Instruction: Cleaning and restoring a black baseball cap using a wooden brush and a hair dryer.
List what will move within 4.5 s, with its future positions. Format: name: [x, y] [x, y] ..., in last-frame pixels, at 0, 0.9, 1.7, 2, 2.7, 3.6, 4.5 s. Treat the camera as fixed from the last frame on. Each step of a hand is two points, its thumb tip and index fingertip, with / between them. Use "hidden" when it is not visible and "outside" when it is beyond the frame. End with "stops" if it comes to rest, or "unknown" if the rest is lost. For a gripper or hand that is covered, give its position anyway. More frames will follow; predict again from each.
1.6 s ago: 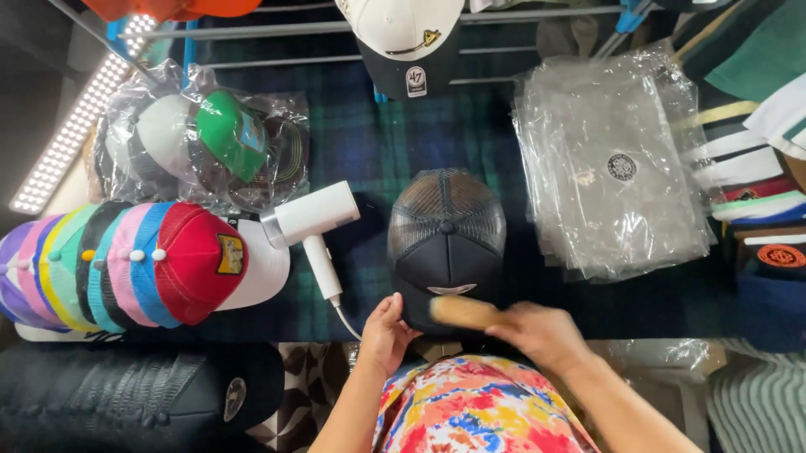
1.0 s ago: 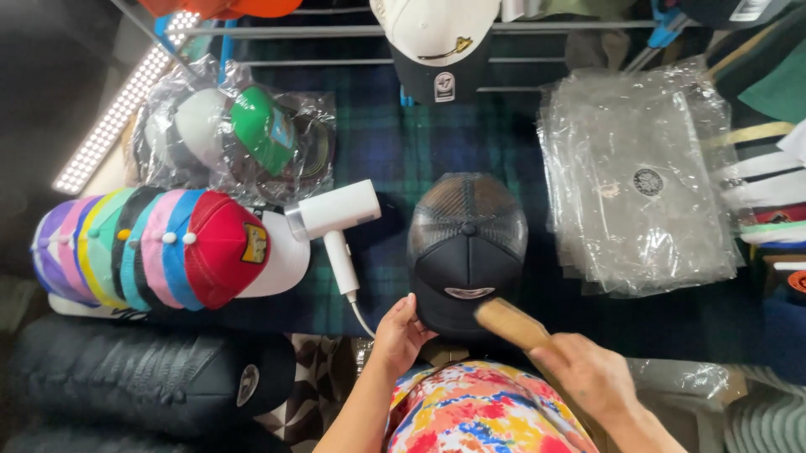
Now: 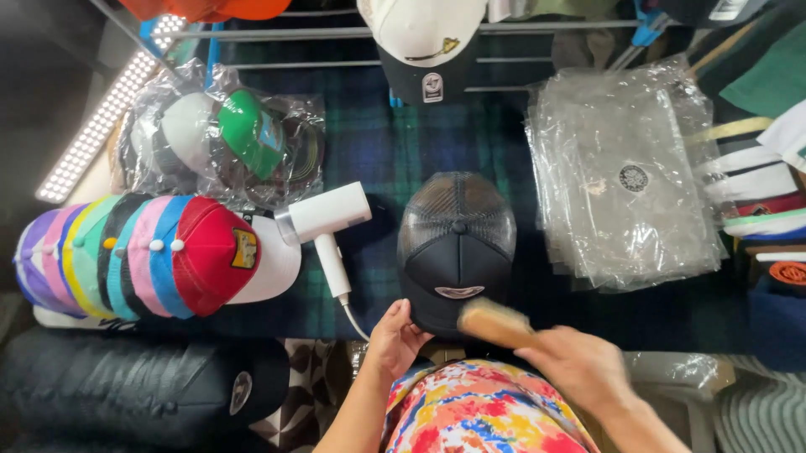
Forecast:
wooden brush: [504, 328] [521, 308] [497, 253] [520, 258] [521, 261] [491, 216] [473, 189]
left hand: [408, 302]/[412, 308] [417, 309]/[412, 316] [415, 308]/[411, 313] [416, 307]/[412, 313] [421, 315]/[411, 326] [484, 287]/[478, 275] [486, 287]/[480, 275]
right hand: [525, 352]/[533, 347] [541, 328]/[567, 334] [511, 286]/[523, 304] [532, 292]/[518, 306] [531, 279]/[517, 305] [515, 256]/[521, 227] [504, 208]/[502, 191]

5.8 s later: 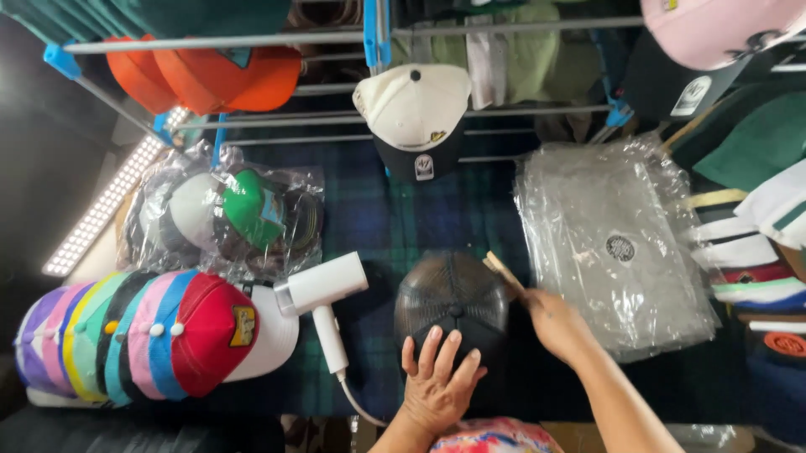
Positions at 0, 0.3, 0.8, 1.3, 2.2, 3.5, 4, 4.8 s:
wooden brush: [506, 276] [495, 302] [519, 334] [441, 267] [489, 273] [433, 245] [421, 254] [464, 300]
left hand: [484, 370]/[478, 355] [483, 371]/[476, 357] [483, 368]/[477, 355] [443, 310]/[445, 310] [467, 272]/[467, 265] [397, 261]/[426, 249] [398, 264]/[382, 281] [443, 320]/[418, 330]
right hand: [529, 293]/[517, 299] [517, 336]/[514, 332] [529, 356]/[521, 368] [465, 363]/[456, 331] [451, 356]/[444, 351] [449, 355]/[444, 351] [449, 354]/[444, 351] [468, 351]/[462, 343]

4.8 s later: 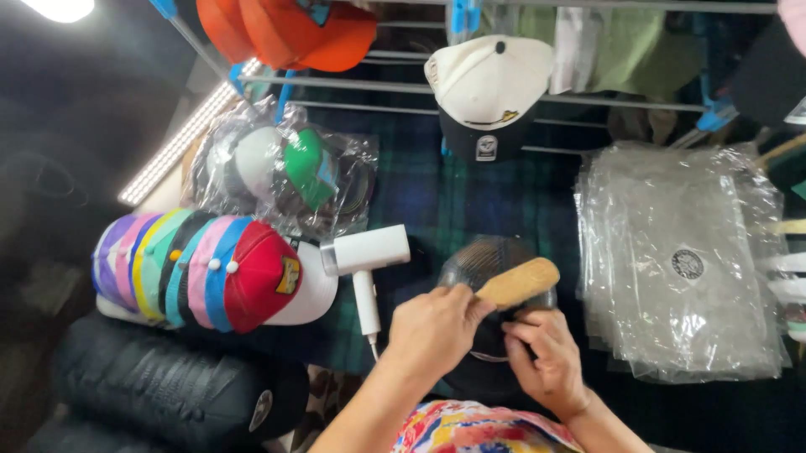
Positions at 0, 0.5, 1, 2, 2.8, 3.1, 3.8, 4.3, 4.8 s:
wooden brush: [514, 286] [436, 296] [425, 321] [425, 319] [449, 243] [505, 272] [455, 238] [479, 227] [487, 229]
left hand: [490, 302]/[461, 309] [418, 334]/[424, 346] [416, 348]/[420, 367] [416, 346]/[419, 367] [431, 263]/[417, 280] [467, 280]/[454, 276] [429, 237]/[427, 239] [460, 226]/[435, 250] [474, 223]/[452, 231]
right hand: [511, 337]/[507, 328] [501, 311]/[507, 272] [502, 309]/[509, 272] [518, 302]/[515, 271] [502, 334]/[500, 331] stops

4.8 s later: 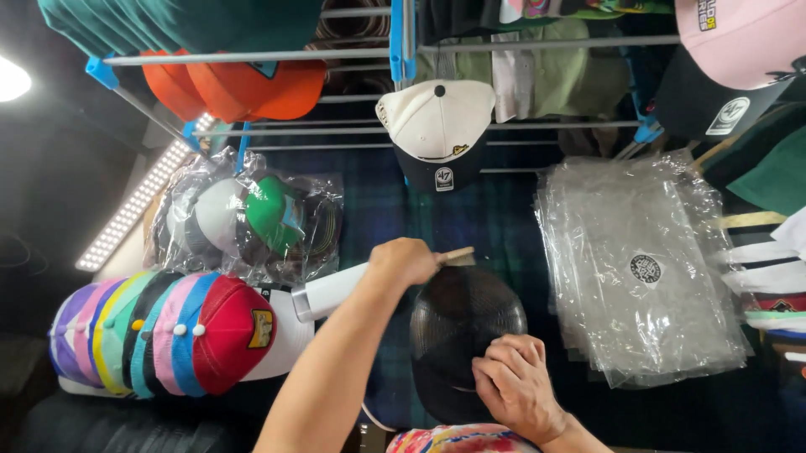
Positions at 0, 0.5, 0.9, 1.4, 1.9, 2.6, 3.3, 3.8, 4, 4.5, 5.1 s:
wooden brush: [453, 257] [395, 311] [405, 362] [409, 375] [450, 423] [481, 430] [445, 421] [461, 432] [575, 394] [487, 441] [563, 399]
left hand: [440, 254]/[420, 262] [379, 333]/[374, 358] [398, 395]/[401, 412] [393, 421]/[404, 416] [377, 364]/[413, 365] [391, 372]/[421, 393] [419, 370]/[418, 386] [420, 370]/[417, 390] [419, 371]/[425, 383] [411, 376]/[436, 382] [435, 390]/[436, 387]
right hand: [476, 364]/[476, 363] [479, 366]/[478, 362] [477, 366]/[476, 364] [435, 413]/[434, 398] [477, 448]/[493, 443] outside [477, 440]/[493, 443] [492, 450]/[507, 452] [601, 428]/[613, 433] outside [595, 437]/[607, 440]

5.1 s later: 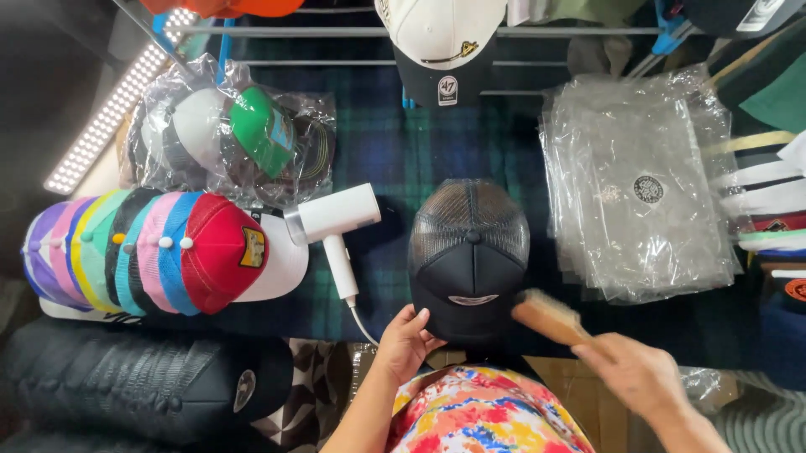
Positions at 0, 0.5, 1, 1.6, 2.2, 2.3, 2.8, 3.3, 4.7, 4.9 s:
wooden brush: [553, 320] [554, 316] [528, 261] [534, 260] [536, 260] [535, 266] [485, 244] [494, 208] [541, 256] [533, 277]
left hand: [428, 311]/[429, 309] [429, 317]/[425, 319] [429, 318]/[422, 320] [426, 316]/[418, 323] [491, 293]/[482, 266] stops
right hand: [581, 352]/[592, 355] [580, 352]/[595, 361] [551, 303]/[574, 320] [550, 294]/[539, 319] [536, 290]/[531, 302] [543, 290]/[533, 302] [514, 284]/[521, 249] [530, 249]/[533, 220] [550, 294]/[536, 300] [546, 303]/[536, 318]

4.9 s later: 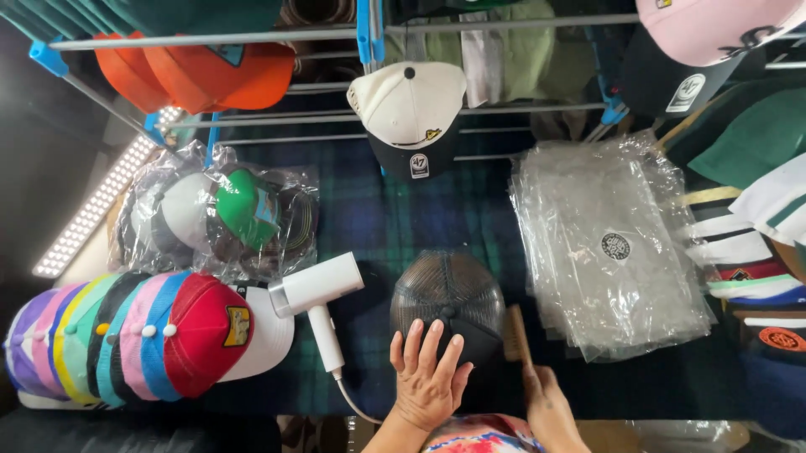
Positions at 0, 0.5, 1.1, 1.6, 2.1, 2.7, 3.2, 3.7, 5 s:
wooden brush: [518, 337] [518, 306] [480, 293] [412, 252] [409, 258] [428, 245] [409, 247] [379, 288] [387, 315]
left hand: [469, 365]/[460, 339] [468, 371]/[460, 341] [491, 353]/[479, 319] [394, 274]/[381, 244] [381, 268]/[387, 266] [403, 248]/[410, 252] [392, 270]/[386, 248] [349, 324]/[358, 296] [387, 349]/[373, 323]
right hand: [532, 365]/[525, 380] [533, 349]/[534, 348] [493, 352]/[497, 329] [450, 347]/[447, 340] stops

